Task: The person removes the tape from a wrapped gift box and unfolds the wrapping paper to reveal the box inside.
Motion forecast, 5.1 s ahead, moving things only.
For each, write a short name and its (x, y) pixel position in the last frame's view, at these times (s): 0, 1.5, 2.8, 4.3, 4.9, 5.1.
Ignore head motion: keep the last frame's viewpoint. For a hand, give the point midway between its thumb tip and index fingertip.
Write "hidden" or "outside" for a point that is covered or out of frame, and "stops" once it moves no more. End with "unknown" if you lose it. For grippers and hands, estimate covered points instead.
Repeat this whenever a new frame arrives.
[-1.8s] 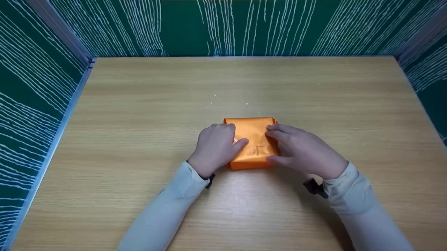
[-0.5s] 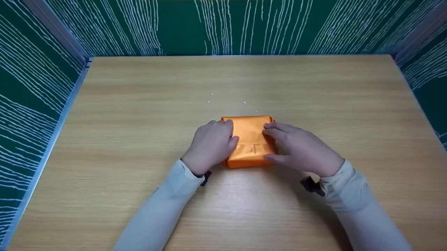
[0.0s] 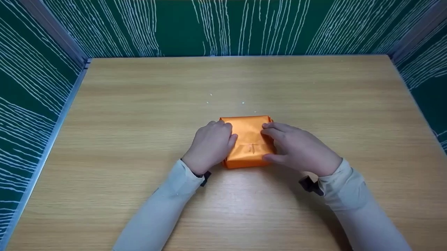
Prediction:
left hand: (240, 136) (238, 137) (233, 136) (232, 134) (230, 135) (235, 131)

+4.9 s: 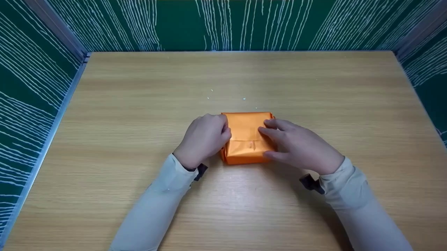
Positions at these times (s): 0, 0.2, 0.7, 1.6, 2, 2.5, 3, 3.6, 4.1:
left hand: (231, 131) (236, 127) (239, 131) (241, 129) (238, 129) (239, 130) (239, 134) (236, 129) (227, 126)

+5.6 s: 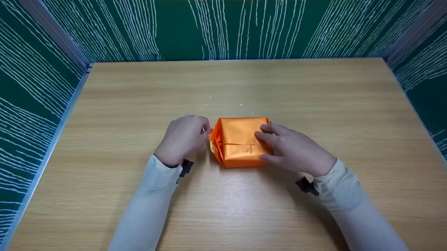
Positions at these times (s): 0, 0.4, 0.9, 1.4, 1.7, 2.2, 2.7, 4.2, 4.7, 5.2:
left hand: (217, 132) (211, 133) (211, 133) (208, 135) (204, 136) (219, 118) (253, 136) (256, 142) stops

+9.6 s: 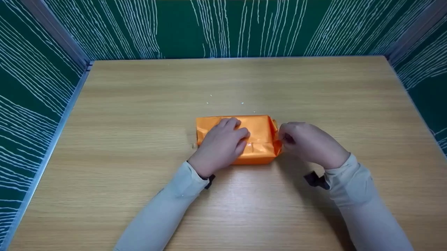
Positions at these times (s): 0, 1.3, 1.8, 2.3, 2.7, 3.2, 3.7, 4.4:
right hand: (290, 141) (271, 138) (272, 142) (266, 137) (265, 138) (260, 146) stops

